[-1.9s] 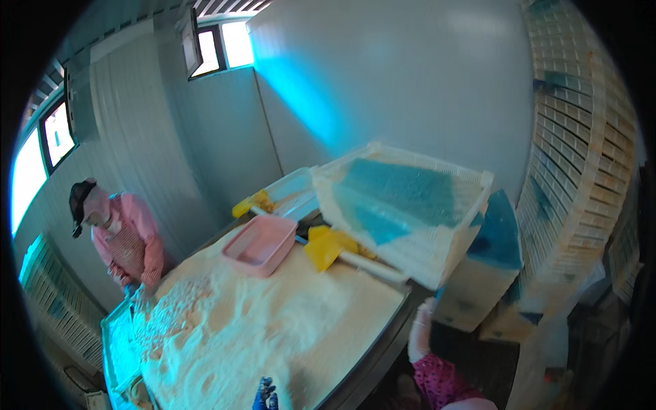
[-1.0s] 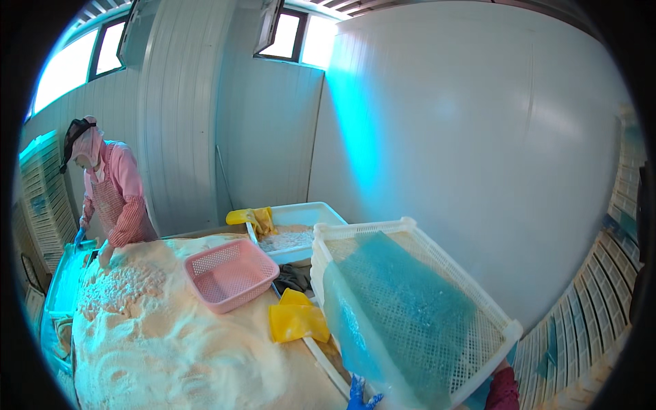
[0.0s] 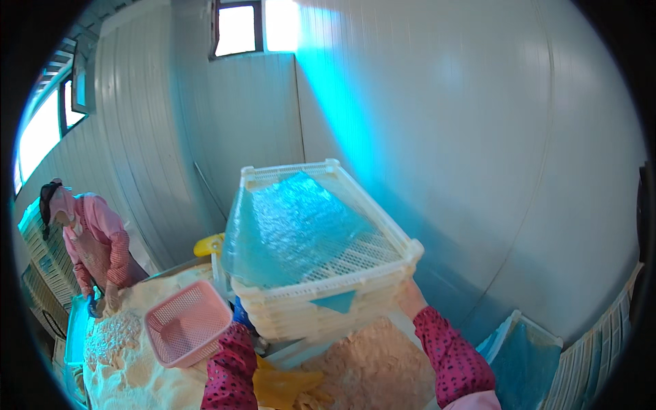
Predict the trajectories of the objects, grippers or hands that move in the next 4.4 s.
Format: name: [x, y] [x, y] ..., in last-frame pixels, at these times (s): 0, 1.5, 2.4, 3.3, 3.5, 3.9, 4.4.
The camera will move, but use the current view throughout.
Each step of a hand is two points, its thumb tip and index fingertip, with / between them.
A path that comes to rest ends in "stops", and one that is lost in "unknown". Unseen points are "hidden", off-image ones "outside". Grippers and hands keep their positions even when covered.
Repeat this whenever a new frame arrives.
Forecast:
stack of white plastic trays with blue liner: [318, 246] [309, 267] stops
yellow rubber glove: [284, 387] outside outside outside outside outside outside
yellow rubber glove: [247, 370] [247, 370] [247, 370] outside outside outside outside
left hand: [252, 284]/[261, 279] outside outside outside outside outside [299, 407]/[307, 386]
right hand: [406, 272]/[394, 273] outside outside outside outside outside outside

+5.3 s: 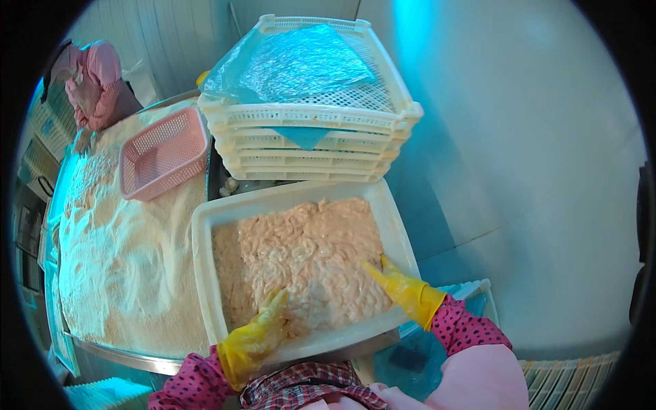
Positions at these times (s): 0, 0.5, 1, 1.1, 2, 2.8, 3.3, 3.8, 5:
yellow rubber glove: [408, 292] [392, 294] [392, 304] [399, 308] [177, 334] [78, 237] [183, 305] [415, 293] [380, 296]
yellow rubber glove: [253, 338] [263, 296] [261, 298] [262, 300] [112, 284] [43, 269] [69, 275] [205, 349] [249, 275]
clump of raw meat strips: [323, 302] [328, 294] [326, 311] [330, 313] [158, 267] [71, 256] stops
clump of raw meat strips: hidden hidden hidden hidden hidden hidden hidden [298, 291] [309, 298]
left hand: [281, 300]/[291, 298] [303, 288]/[301, 275] [297, 298]/[308, 297] [301, 300]/[313, 296] [135, 252]/[143, 273] [43, 246]/[52, 255] [77, 253]/[85, 228] [221, 293]/[238, 289] [279, 276]/[286, 288]
right hand: [367, 266]/[371, 254] [345, 279]/[341, 280] [338, 311]/[328, 315] [341, 312]/[330, 315] [145, 266]/[141, 241] [69, 251]/[66, 245] [137, 285]/[145, 245] [380, 265]/[381, 250] [329, 288]/[319, 293]

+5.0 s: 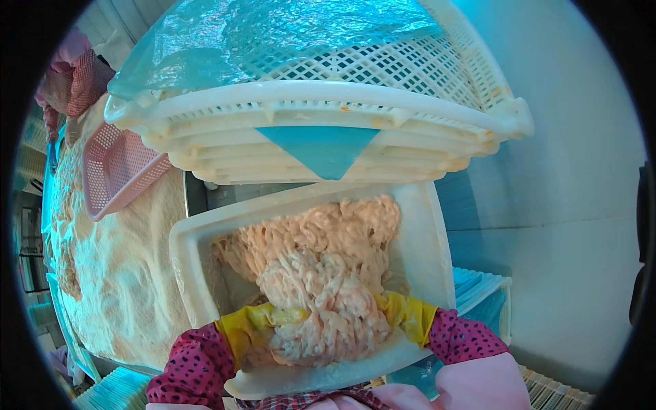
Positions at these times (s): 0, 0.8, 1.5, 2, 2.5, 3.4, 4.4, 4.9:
yellow rubber glove: [408, 316] [409, 408] [77, 290] [96, 311] [215, 375] [363, 336] [64, 328] [88, 283]
yellow rubber glove: [254, 326] [230, 387] [60, 296] [42, 286] [128, 374] [258, 353] [57, 322] [42, 293]
clump of raw meat strips: [326, 316] [327, 352] [71, 256] [72, 265] [72, 265] [72, 265] [72, 265] hidden
clump of raw meat strips: hidden hidden hidden hidden [251, 385] [318, 353] [47, 310] [58, 321]
left hand: [292, 307]/[300, 310] [285, 359]/[308, 353] [37, 260]/[46, 253] [48, 282]/[44, 264] [157, 379]/[161, 373] [296, 325]/[312, 321] [42, 283]/[51, 280] [33, 269]/[37, 261]
right hand: [350, 306]/[337, 304] [351, 366]/[337, 334] [50, 271]/[55, 259] [68, 289]/[72, 266] [131, 341]/[141, 282] [316, 329]/[310, 337] [37, 290]/[42, 298] [70, 275]/[75, 275]

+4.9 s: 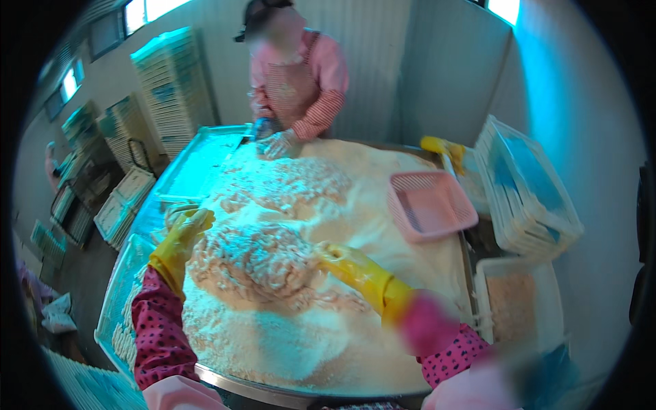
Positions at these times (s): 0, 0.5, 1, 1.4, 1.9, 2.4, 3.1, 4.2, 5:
stack of white plastic trays with blue liner: [526, 190] [526, 190] [526, 190] [526, 190] [526, 190] [526, 190] [526, 190] [540, 226] [544, 261]
yellow rubber glove: [367, 279] [452, 309] [496, 348] [476, 334] [511, 323] [526, 334] [500, 357] [512, 357] [512, 357]
yellow rubber glove: [181, 246] [389, 295] [472, 306] [470, 310] [486, 315] [497, 356] [478, 368] [497, 372] [497, 372]
left hand: [201, 211]/[205, 209] [435, 253]/[430, 244] [493, 307]/[488, 304] [476, 278]/[466, 277] [504, 277]/[506, 273] [534, 334]/[536, 328] [471, 402]/[472, 397] [431, 354]/[446, 322] [443, 295]/[445, 283]
right hand: [316, 262]/[319, 267] [451, 256]/[429, 250] [494, 322]/[485, 319] [463, 296]/[454, 280] [521, 283]/[512, 269] [528, 329]/[528, 321] [492, 402]/[494, 393] [562, 275]/[568, 267] [490, 388]/[489, 377]

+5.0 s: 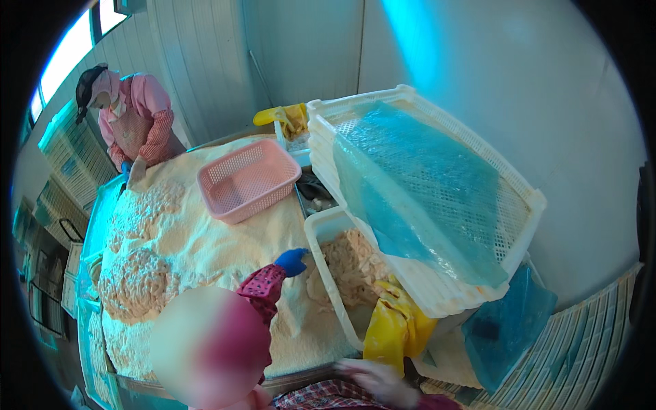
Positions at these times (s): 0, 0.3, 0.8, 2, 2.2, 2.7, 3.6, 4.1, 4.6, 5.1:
breaded meat strip: hidden hidden [165, 335] [90, 324] [91, 340] [87, 342] [93, 325] [131, 344] [104, 345] [93, 355]
left hand: [304, 266]/[307, 252] [319, 293]/[321, 279] [223, 332]/[224, 320] [132, 330]/[128, 319] [138, 347]/[134, 336] [130, 351]/[128, 343] [132, 331]/[135, 327] [164, 347]/[163, 337] [120, 331]/[128, 326] [88, 343]/[94, 342]
right hand: [361, 373]/[355, 358] [333, 308]/[331, 305] [243, 316]/[245, 309] [161, 338]/[157, 326] [165, 342]/[161, 335] [155, 336]/[156, 321] [133, 324]/[133, 314] [167, 335]/[168, 320] [166, 342]/[164, 330] [154, 324]/[156, 318]

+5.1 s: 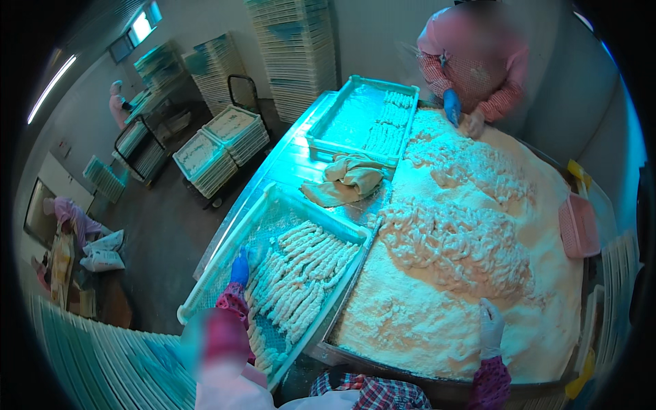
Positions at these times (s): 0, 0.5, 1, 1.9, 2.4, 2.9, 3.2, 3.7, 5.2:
breaded meat strip: hidden hidden [456, 349] [384, 319] [248, 277] [245, 290] [250, 290] [264, 292] [264, 292]
breaded meat strip: hidden hidden hidden hidden hidden hidden [485, 312] [466, 330] [438, 345]
left hand: [243, 246]/[247, 246] [238, 257]/[247, 258] [381, 330]/[392, 311] [359, 291]/[372, 282] [244, 254]/[252, 251] [234, 274]/[241, 272] [262, 282]/[265, 271] [450, 338]/[463, 325] [442, 326]/[447, 313]
right hand: [482, 310]/[483, 304] [487, 312]/[487, 307] [497, 326]/[503, 314] [473, 333]/[481, 316] [449, 328]/[458, 308] [392, 340]/[389, 326] [471, 317]/[473, 309] [477, 327]/[480, 316] [456, 325]/[465, 298]

